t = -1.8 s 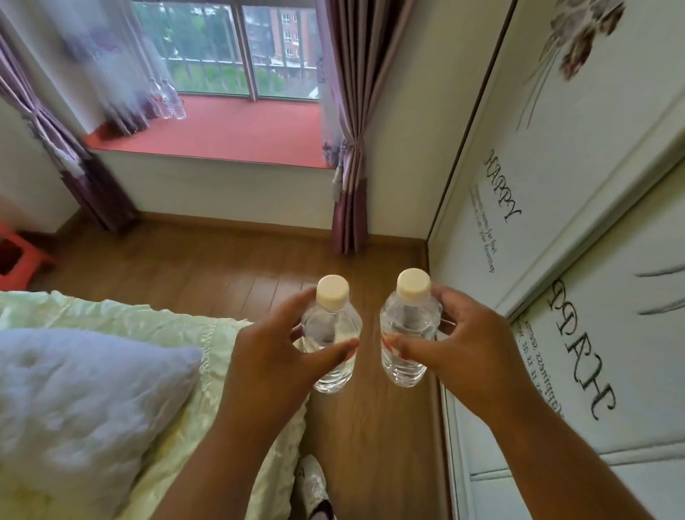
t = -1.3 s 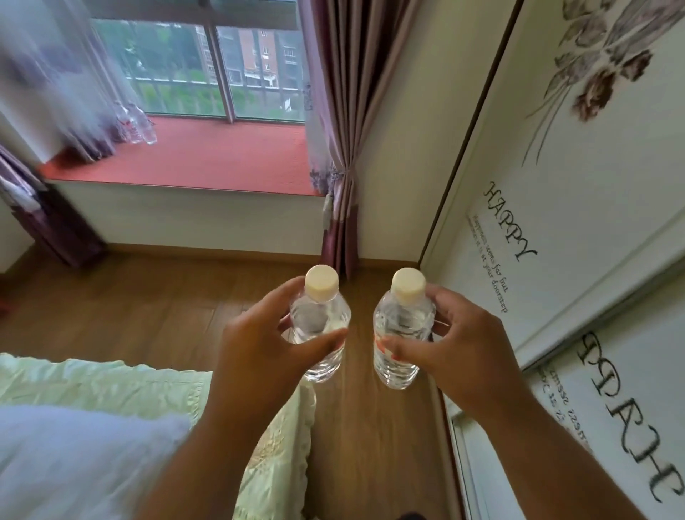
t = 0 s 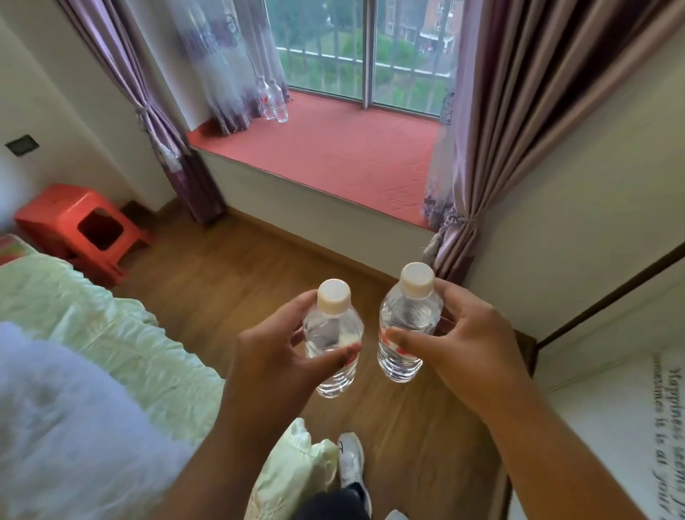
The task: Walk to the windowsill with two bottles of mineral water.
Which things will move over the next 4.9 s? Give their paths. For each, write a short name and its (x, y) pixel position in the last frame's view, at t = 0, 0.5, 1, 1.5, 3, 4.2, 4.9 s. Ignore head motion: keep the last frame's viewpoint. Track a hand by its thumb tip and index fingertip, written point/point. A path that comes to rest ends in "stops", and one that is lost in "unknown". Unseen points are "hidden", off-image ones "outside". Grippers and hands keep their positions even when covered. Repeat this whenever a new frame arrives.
clear water bottle with white cap: (333, 338) (330, 174) (225, 158) (194, 117) (122, 75) (163, 30) (168, 27)
clear water bottle with white cap: (409, 322) (396, 184) (275, 144) (231, 99) (144, 64) (187, 32) (193, 32)
left hand: (363, 359)/(336, 289) (351, 194)/(337, 145) (245, 163)/(220, 133) (211, 109)/(177, 100) (132, 72)/(112, 61) (168, 38)/(168, 23) (174, 35)/(173, 19)
right hand: (385, 338)/(417, 273) (376, 198)/(411, 155) (265, 158)/(274, 125) (227, 111)/(222, 86) (141, 72)/(139, 56) (183, 39)/(192, 24) (188, 37)/(198, 24)

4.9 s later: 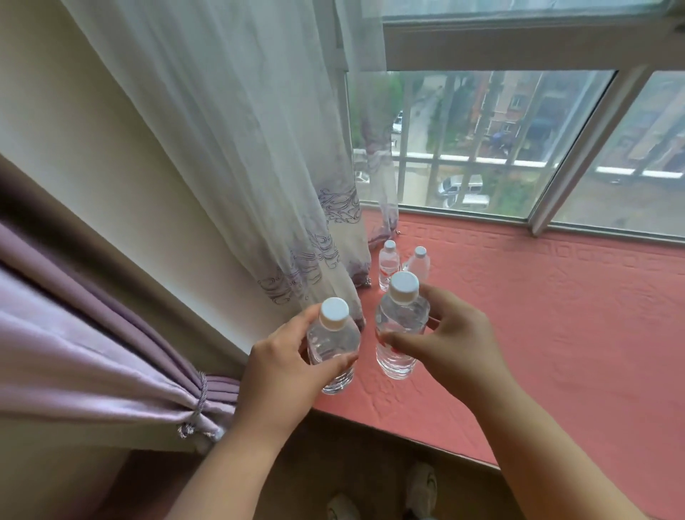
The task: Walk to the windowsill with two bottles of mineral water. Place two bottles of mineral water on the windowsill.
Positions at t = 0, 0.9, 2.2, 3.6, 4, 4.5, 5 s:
clear water bottle with white cap: (334, 345) (427, 291) (389, 285) (384, 273) (386, 284) stops
clear water bottle with white cap: (400, 325) (491, 294) (421, 289) (411, 294) stops
left hand: (359, 367)/(336, 305) (443, 309)/(432, 262) (393, 292)/(394, 271) (387, 278)/(377, 260) (407, 231)/(402, 215) (423, 204)/(420, 187) (533, 336)/(549, 304)
right hand: (388, 343)/(400, 286) (478, 304)/(492, 265) (417, 297)/(420, 278) (419, 273)/(427, 263) (454, 229)/(474, 218) (480, 215)/(518, 196) (586, 415)/outside

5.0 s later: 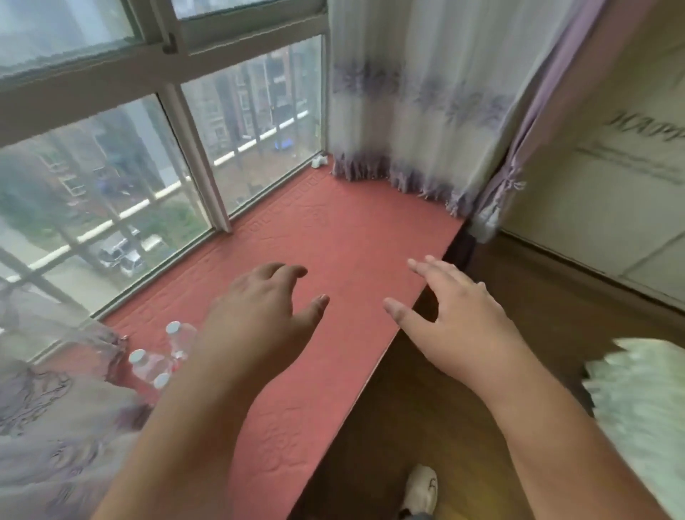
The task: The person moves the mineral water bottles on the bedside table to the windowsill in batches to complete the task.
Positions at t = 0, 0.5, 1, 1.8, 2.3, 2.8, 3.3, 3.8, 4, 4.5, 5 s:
left hand: (327, 290)/(306, 264) (593, 316)/(553, 277) outside (666, 203)/(647, 184) (649, 169)/(634, 159) outside outside outside outside outside outside
right hand: (388, 295)/(408, 251) (670, 344)/outside outside outside outside outside outside outside outside outside outside

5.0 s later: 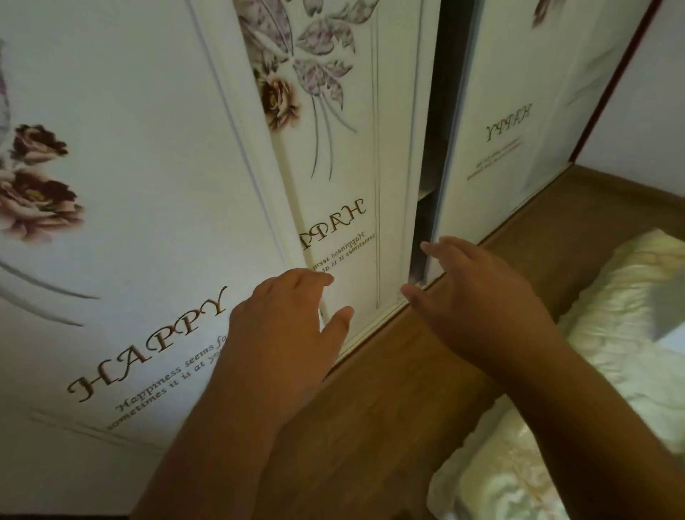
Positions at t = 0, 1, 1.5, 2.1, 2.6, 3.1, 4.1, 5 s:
left hand: (351, 303)/(331, 271) (450, 158)/(449, 147) (507, 136)/(502, 126) (595, 103)/(588, 95) (618, 80)/(616, 74) (609, 67)/(608, 62) outside outside
right hand: (399, 284)/(421, 239) (482, 163)/(515, 151) (543, 139)/(573, 131) (633, 108)/(667, 96) (648, 82)/(683, 74) (630, 68)/(660, 59) outside outside

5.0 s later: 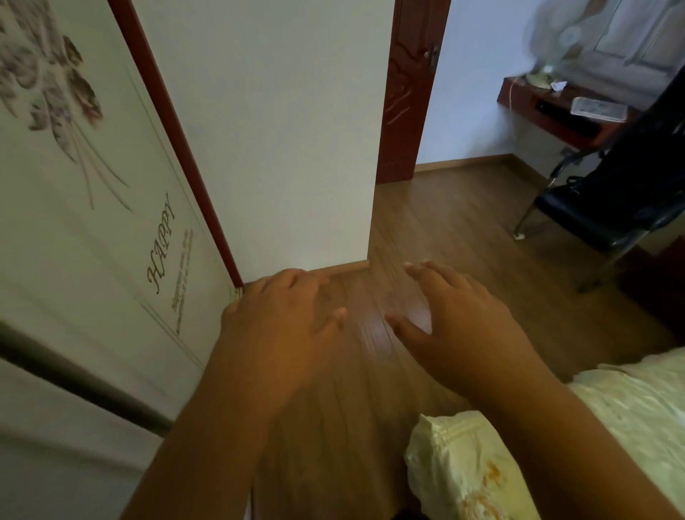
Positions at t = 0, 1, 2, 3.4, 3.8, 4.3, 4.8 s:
left hand: (340, 309)/(313, 276) (376, 147)/(360, 131) (428, 106)/(429, 104) (637, 118)/(648, 115) (683, 111)/outside outside outside
right hand: (382, 313)/(404, 259) (388, 135)/(404, 115) (443, 106)/(469, 97) (656, 127)/outside outside outside outside

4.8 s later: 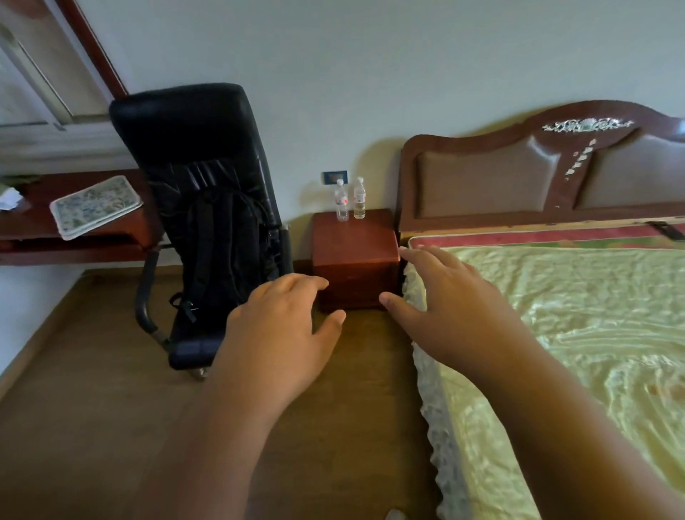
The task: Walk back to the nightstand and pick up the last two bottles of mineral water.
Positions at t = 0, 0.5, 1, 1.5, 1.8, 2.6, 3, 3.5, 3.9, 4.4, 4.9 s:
left hand: (344, 306)/(327, 271) (370, 243)/(357, 221) (327, 175)/(324, 160) (320, 156)/(316, 146) (336, 127)/(328, 121) (350, 115)/(345, 112) (338, 108)/(335, 107) (335, 121)/(332, 122) (337, 158)/(330, 157) (345, 182)/(337, 180) (346, 198)/(342, 189)
right hand: (379, 292)/(399, 241) (396, 236)/(414, 202) (352, 166)/(374, 143) (342, 152)/(359, 134) (363, 121)/(375, 106) (380, 111)/(391, 100) (364, 107)/(376, 98) (360, 125)/(368, 120) (361, 166)/(369, 161) (362, 188)/(372, 183) (356, 195)/(361, 186)

